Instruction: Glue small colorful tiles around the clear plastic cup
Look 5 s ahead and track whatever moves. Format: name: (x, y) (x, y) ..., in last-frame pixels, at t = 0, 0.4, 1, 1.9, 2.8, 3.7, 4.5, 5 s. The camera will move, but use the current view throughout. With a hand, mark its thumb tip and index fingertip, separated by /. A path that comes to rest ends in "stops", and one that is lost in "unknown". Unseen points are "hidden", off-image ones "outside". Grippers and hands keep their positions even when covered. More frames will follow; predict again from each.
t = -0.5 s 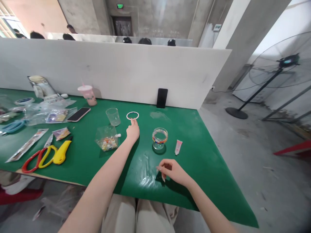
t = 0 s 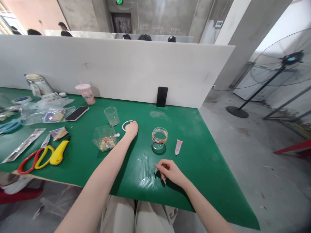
thin white tape ring: (128, 126) (148, 149) (151, 147) (155, 149) (158, 155) (138, 136) (129, 115) (129, 115)
left hand: (137, 123)/(134, 123) (151, 161)/(149, 165) (148, 164)/(150, 156) (146, 161)/(152, 149) (158, 173)/(160, 175) (137, 142)/(137, 143) (135, 146)/(136, 143) (109, 144)/(109, 145)
right hand: (155, 165)/(158, 172) (157, 156)/(152, 151) (163, 147)/(160, 156) (154, 163)/(153, 163) (160, 164)/(153, 155) (160, 154)/(161, 160) (177, 145)/(186, 153) (175, 146)/(178, 156)

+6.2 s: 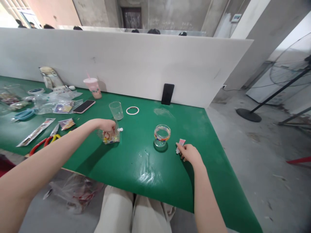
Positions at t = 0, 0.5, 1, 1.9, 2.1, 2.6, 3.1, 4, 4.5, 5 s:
pink glue tube: (180, 145) (180, 145) (180, 145) (180, 146) (180, 146) (181, 146) (181, 146) (180, 143) (170, 147) (170, 148)
small mosaic tile: hidden hidden hidden hidden (111, 123) hidden hidden (154, 156) (153, 156) hidden
right hand: (177, 144)/(180, 154) (177, 144)/(180, 154) (177, 144)/(180, 154) (177, 144)/(180, 154) (176, 144)/(180, 154) (178, 142)/(181, 154) (175, 143)/(181, 154) (174, 145)/(174, 145) (166, 147)/(162, 146) (165, 147)/(162, 147)

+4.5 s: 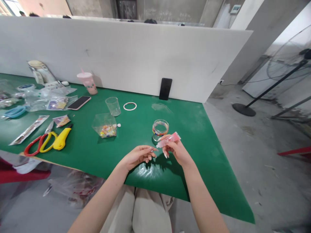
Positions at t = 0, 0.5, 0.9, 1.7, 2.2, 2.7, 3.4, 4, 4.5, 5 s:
left hand: (153, 150)/(155, 151) (153, 152)/(154, 153) (154, 151)/(155, 152) (153, 148)/(156, 151) (147, 140)/(156, 146) (145, 140)/(157, 145) (146, 140)/(157, 146) (146, 140)/(158, 146) (146, 141)/(157, 146) (151, 148)/(157, 147)
right hand: (164, 142)/(160, 141) (163, 141)/(161, 142) (162, 141)/(159, 143) (159, 143)/(156, 143) (161, 139)/(160, 140) (157, 140)/(158, 146) (156, 140)/(157, 148) stops

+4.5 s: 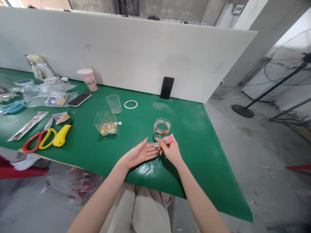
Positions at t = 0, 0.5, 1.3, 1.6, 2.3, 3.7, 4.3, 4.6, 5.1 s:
pink glue tube: (166, 140) (166, 141) (164, 143) (163, 143) (165, 143) (171, 146) hidden hidden hidden
clear cup with colorful tile band: (162, 128) (162, 128) (162, 128) (162, 128) (162, 128) (162, 129) (159, 130) (155, 134) (152, 138)
small mosaic tile: (155, 146) (155, 147) (154, 148) (154, 148) (153, 148) (150, 143) (149, 142) hidden hidden
left hand: (148, 139)/(158, 145) (152, 147)/(158, 146) (154, 148)/(158, 148) (154, 148)/(158, 148) (153, 148)/(158, 147) (146, 139)/(154, 142) (144, 138)/(153, 141) (142, 136)/(151, 139) (138, 133)/(152, 139)
right hand: (158, 140)/(158, 147) (158, 141)/(158, 148) (157, 143)/(158, 149) (156, 143)/(159, 150) (157, 143)/(161, 150) (161, 139)/(169, 125) (157, 139)/(161, 128) (159, 140)/(158, 126) (158, 142)/(154, 128)

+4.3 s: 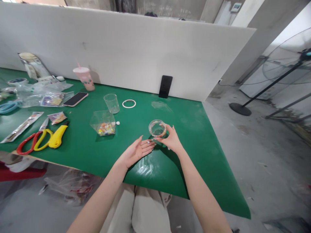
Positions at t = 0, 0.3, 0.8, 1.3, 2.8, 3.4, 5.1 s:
clear cup with colorful tile band: (158, 129) (153, 133) (151, 138) (151, 138) (150, 139) (150, 139) (160, 127)
left hand: (143, 137)/(151, 140) (140, 135)/(150, 139) (137, 133)/(151, 138) (138, 133)/(152, 138) (139, 133)/(152, 137) (139, 133)/(152, 137) (144, 139)/(146, 137)
right hand: (155, 138)/(160, 127) (158, 139)/(157, 126) (157, 141)/(153, 127) (156, 141)/(153, 128) (157, 141)/(153, 129) (157, 141)/(153, 129) (153, 135)/(161, 128)

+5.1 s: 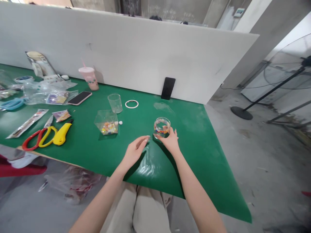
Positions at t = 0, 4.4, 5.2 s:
left hand: (146, 139)/(148, 137) (110, 127)/(110, 128) (110, 124)/(110, 125)

